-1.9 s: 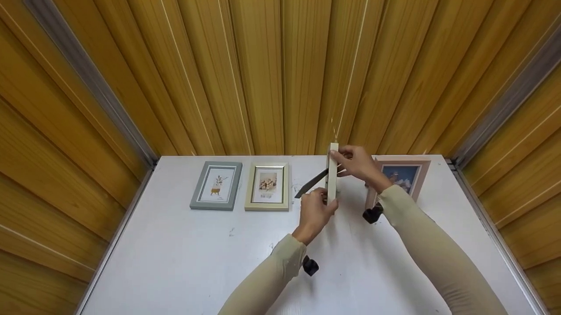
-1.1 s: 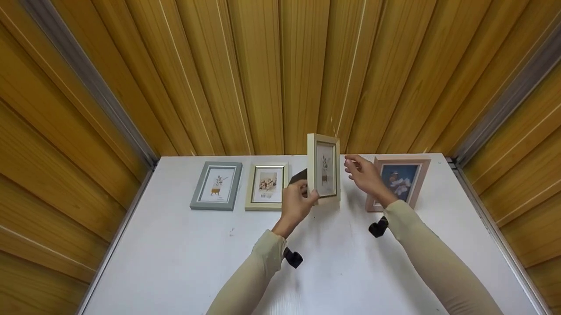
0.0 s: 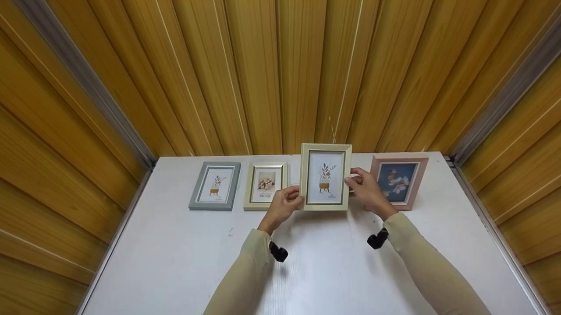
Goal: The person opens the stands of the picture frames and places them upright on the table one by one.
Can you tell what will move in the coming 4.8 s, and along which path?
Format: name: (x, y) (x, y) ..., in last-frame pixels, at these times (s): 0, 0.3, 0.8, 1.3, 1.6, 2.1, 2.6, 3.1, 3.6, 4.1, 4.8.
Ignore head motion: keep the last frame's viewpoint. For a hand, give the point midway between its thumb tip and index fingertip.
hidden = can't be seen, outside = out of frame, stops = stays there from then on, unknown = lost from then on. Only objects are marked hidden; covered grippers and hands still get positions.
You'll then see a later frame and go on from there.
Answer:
left hand: (309, 196) (308, 195) (309, 194) (310, 196) (309, 196) (309, 195) (310, 197) (310, 197) (310, 197) (304, 192) (265, 183)
right hand: (350, 179) (351, 178) (353, 179) (353, 181) (352, 181) (352, 180) (353, 182) (354, 182) (355, 182) (359, 181) (334, 167)

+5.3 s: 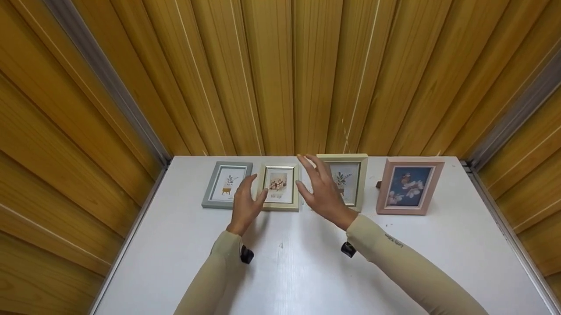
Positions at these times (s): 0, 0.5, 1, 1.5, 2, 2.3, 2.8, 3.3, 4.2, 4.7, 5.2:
cream picture frame with flower bouquet photo: (278, 186) (278, 186) (278, 186) (277, 186) (278, 187) (277, 190) (277, 193) (278, 192) (273, 179) stops
left hand: (266, 184) (267, 182) (265, 185) (264, 188) (264, 194) (264, 195) (264, 200) (264, 200) (261, 184) (263, 178) (274, 182)
right hand: (302, 172) (284, 179) (292, 176) (298, 183) (298, 191) (297, 194) (299, 197) (299, 196) (296, 181) (293, 181) (287, 187)

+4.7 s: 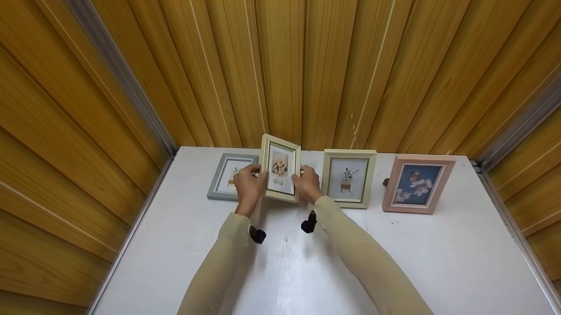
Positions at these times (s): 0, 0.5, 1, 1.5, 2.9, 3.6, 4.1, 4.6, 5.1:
cream picture frame with flower bouquet photo: (280, 169) (282, 170) (284, 173) (283, 172) (289, 168) (291, 169) (294, 171) (297, 174) (297, 175)
left hand: (269, 172) (280, 176) (286, 181) (285, 181) (294, 176) (295, 177) (298, 189) (298, 193) (296, 193)
right hand: (299, 175) (293, 181) (293, 185) (292, 183) (290, 152) (291, 151) (297, 150) (298, 154) (299, 155)

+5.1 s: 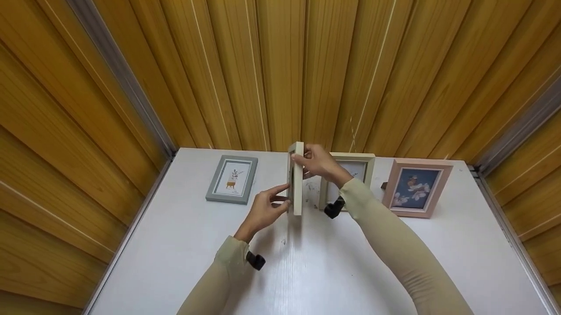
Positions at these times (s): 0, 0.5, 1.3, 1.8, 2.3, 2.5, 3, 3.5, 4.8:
cream picture frame with flower bouquet photo: (296, 178) (296, 178) (295, 177) (294, 175) (296, 175) (294, 175) (288, 171) (282, 169) (283, 176)
left hand: (295, 196) (280, 192) (279, 185) (297, 186) (301, 193) (300, 193) (291, 189) (271, 184) (266, 187)
right hand: (298, 158) (299, 157) (299, 158) (296, 157) (296, 159) (296, 159) (294, 153) (304, 157) (308, 177)

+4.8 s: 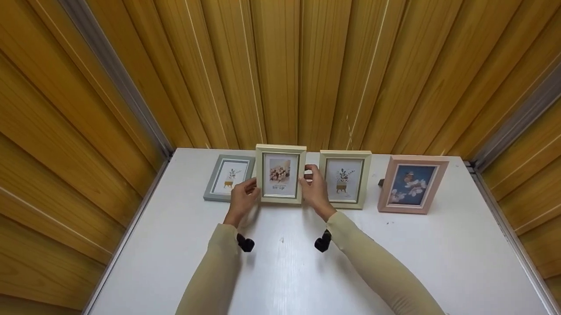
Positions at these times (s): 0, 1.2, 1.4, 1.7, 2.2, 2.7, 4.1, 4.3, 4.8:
left hand: (263, 186) (267, 186) (267, 186) (268, 187) (269, 187) (254, 184) (210, 183) (211, 184) (212, 189)
right hand: (305, 175) (308, 177) (310, 178) (311, 180) (309, 181) (308, 186) (244, 193) (242, 192) (244, 197)

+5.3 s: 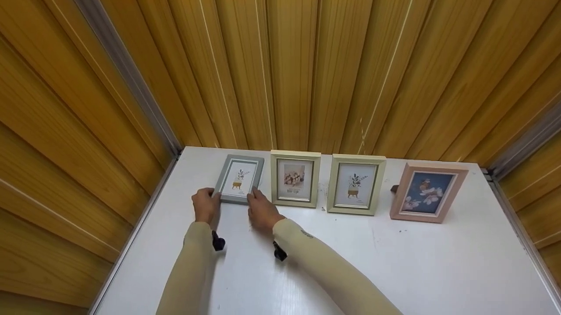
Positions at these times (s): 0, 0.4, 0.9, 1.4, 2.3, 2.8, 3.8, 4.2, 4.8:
gray-blue picture frame with potted plant print: (238, 179) (238, 183) (237, 192) (236, 198) (237, 197) (237, 198) (230, 191) stops
left hand: (222, 195) (222, 201) (220, 210) (220, 217) (221, 208) (222, 209) (214, 202) (215, 199) (219, 198)
right hand: (253, 203) (254, 208) (254, 216) (254, 222) (258, 204) (257, 206) (252, 199) stops

